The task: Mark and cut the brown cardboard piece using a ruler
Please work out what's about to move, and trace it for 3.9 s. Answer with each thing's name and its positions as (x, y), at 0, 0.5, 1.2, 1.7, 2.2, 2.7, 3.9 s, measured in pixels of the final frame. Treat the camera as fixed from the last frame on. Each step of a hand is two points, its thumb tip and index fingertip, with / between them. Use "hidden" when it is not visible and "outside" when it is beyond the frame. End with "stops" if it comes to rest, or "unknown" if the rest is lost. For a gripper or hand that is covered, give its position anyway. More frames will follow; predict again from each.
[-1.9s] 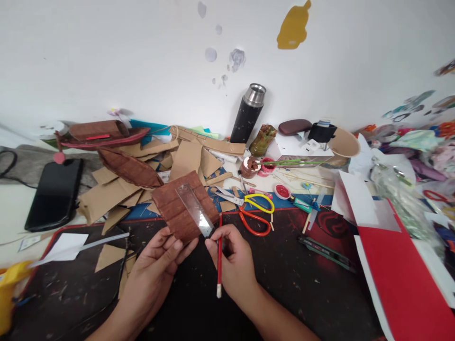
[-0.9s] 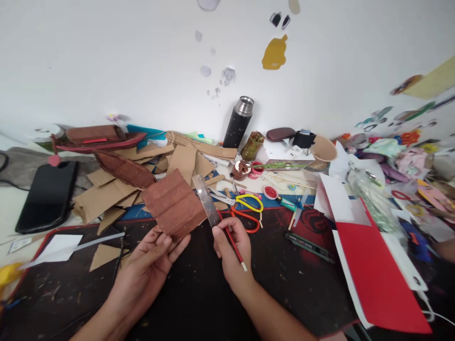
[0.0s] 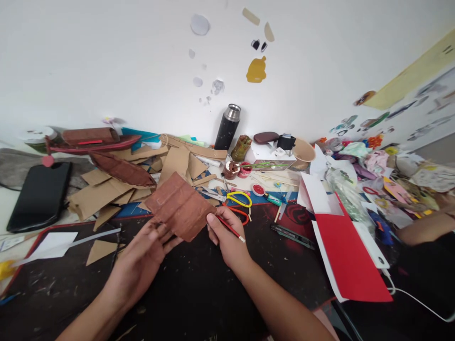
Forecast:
brown painted rectangular cardboard piece: (179, 207) (192, 228) (181, 215) (174, 210) (176, 210) stops
metal ruler: (203, 197) (199, 197) (187, 235) (188, 229) stops
red pencil: (227, 225) (240, 225) (232, 240) (231, 233) (233, 227) stops
left hand: (159, 224)/(163, 221) (169, 229)/(171, 224) (156, 217)/(163, 217) (166, 221)/(163, 210) (168, 223)/(166, 211) (170, 224)/(168, 212) (170, 224)/(168, 214)
right hand: (208, 214)/(211, 222) (219, 217)/(222, 223) (210, 238)/(212, 245) (214, 230)/(213, 234) (216, 221)/(216, 226) (216, 219)/(215, 223) (216, 218)/(214, 222)

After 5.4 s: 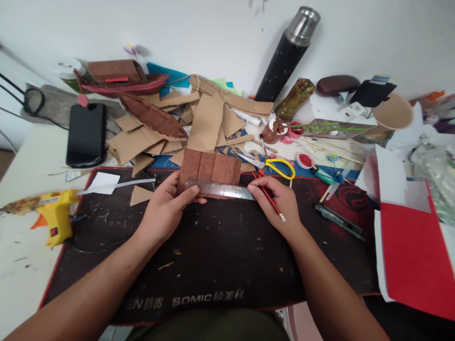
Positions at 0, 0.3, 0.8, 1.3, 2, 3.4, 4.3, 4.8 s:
brown painted rectangular cardboard piece: (210, 172) (210, 172) (210, 172) (210, 171) (209, 172) (209, 172) (208, 171) (214, 183)
metal ruler: (220, 189) (220, 189) (220, 189) (220, 189) (220, 189) (218, 190) (222, 183) (245, 144)
red pencil: (268, 196) (268, 196) (267, 197) (267, 197) (266, 197) (262, 198) (271, 197) (292, 183)
left hand: (203, 184)/(199, 173) (203, 184)/(199, 173) (204, 185)/(199, 172) (202, 185)/(199, 172) (202, 184)/(199, 173) (201, 184)/(198, 174) (195, 181)/(194, 171) (201, 186)/(194, 179)
right hand: (251, 186)/(249, 190) (250, 186)/(248, 190) (250, 186)/(248, 190) (250, 186)/(248, 190) (249, 186)/(247, 191) (245, 190)/(244, 193) (252, 186)/(250, 192) (270, 163)/(265, 177)

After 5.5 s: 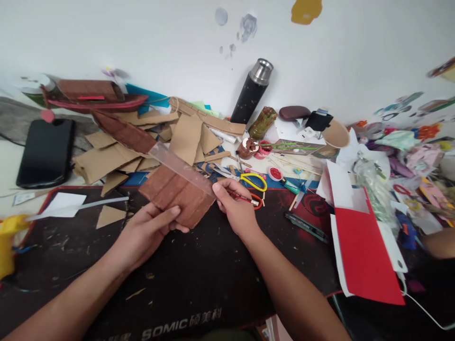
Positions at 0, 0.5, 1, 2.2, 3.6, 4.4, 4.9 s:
brown painted rectangular cardboard piece: (178, 193) (148, 173) stops
metal ruler: (183, 169) (188, 199) (193, 199) stops
red pencil: (239, 195) (235, 211) stops
left hand: (180, 207)/(181, 200) (153, 186)/(151, 188) (166, 192)/(152, 181) (168, 194)/(150, 195) (167, 192)/(152, 191) (167, 192)/(150, 192) (168, 193)/(150, 187)
right hand: (212, 182)/(216, 192) (217, 200)/(216, 202) stops

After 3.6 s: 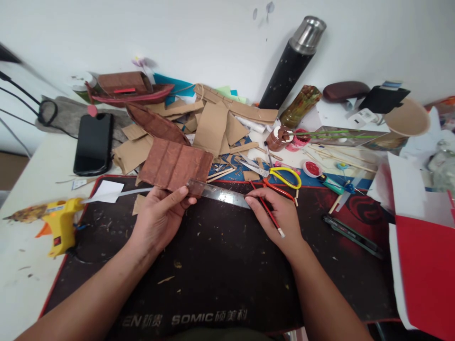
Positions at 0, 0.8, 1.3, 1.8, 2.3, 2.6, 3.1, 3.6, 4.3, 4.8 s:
left hand: (194, 186)/(179, 183) (193, 186)/(178, 184) (195, 186)/(178, 179) (194, 186)/(178, 184) (194, 186)/(179, 168) (193, 187)/(178, 175) (194, 187)/(175, 189) (193, 187)/(178, 169) (192, 184)/(182, 170) (192, 180)/(181, 161)

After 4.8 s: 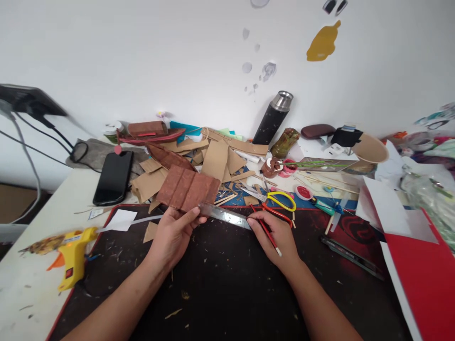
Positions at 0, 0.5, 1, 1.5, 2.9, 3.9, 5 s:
brown painted rectangular cardboard piece: (188, 190) (189, 191) (188, 191) (186, 191) (204, 200) stops
metal ruler: (226, 216) (224, 216) (224, 216) (227, 212) (211, 212) stops
red pencil: (266, 230) (266, 230) (266, 231) (270, 231) (255, 229) stops
left hand: (203, 206)/(191, 189) (204, 205)/(191, 189) (203, 206)/(191, 189) (192, 202)/(186, 205) (208, 216)/(209, 205) stops
right hand: (250, 219)/(247, 222) (249, 219)/(246, 222) (249, 219)/(246, 223) (253, 217)/(250, 221) (238, 215)/(235, 218) stops

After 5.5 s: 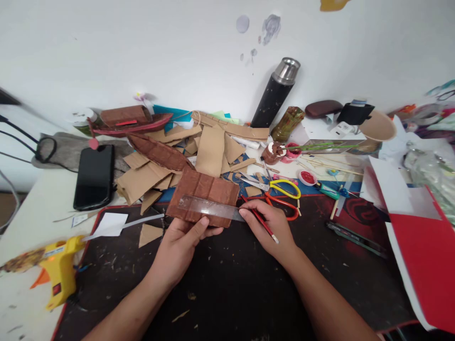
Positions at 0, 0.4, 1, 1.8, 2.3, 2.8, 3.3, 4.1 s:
brown painted rectangular cardboard piece: (203, 197) (203, 198) (203, 198) (189, 191) stops
metal ruler: (210, 208) (211, 208) (211, 208) (230, 215) stops
red pencil: (259, 220) (259, 219) (260, 220) (279, 228) stops
left hand: (210, 215)/(209, 204) (211, 215)/(209, 203) (210, 215)/(209, 204) (195, 209)/(184, 211) (196, 209)/(180, 219) (193, 206)/(180, 208) (194, 206)/(180, 210) (194, 206)/(180, 215)
right hand: (241, 210)/(239, 214) (241, 209)/(239, 214) (241, 210)/(239, 214) (261, 216)/(257, 221) stops

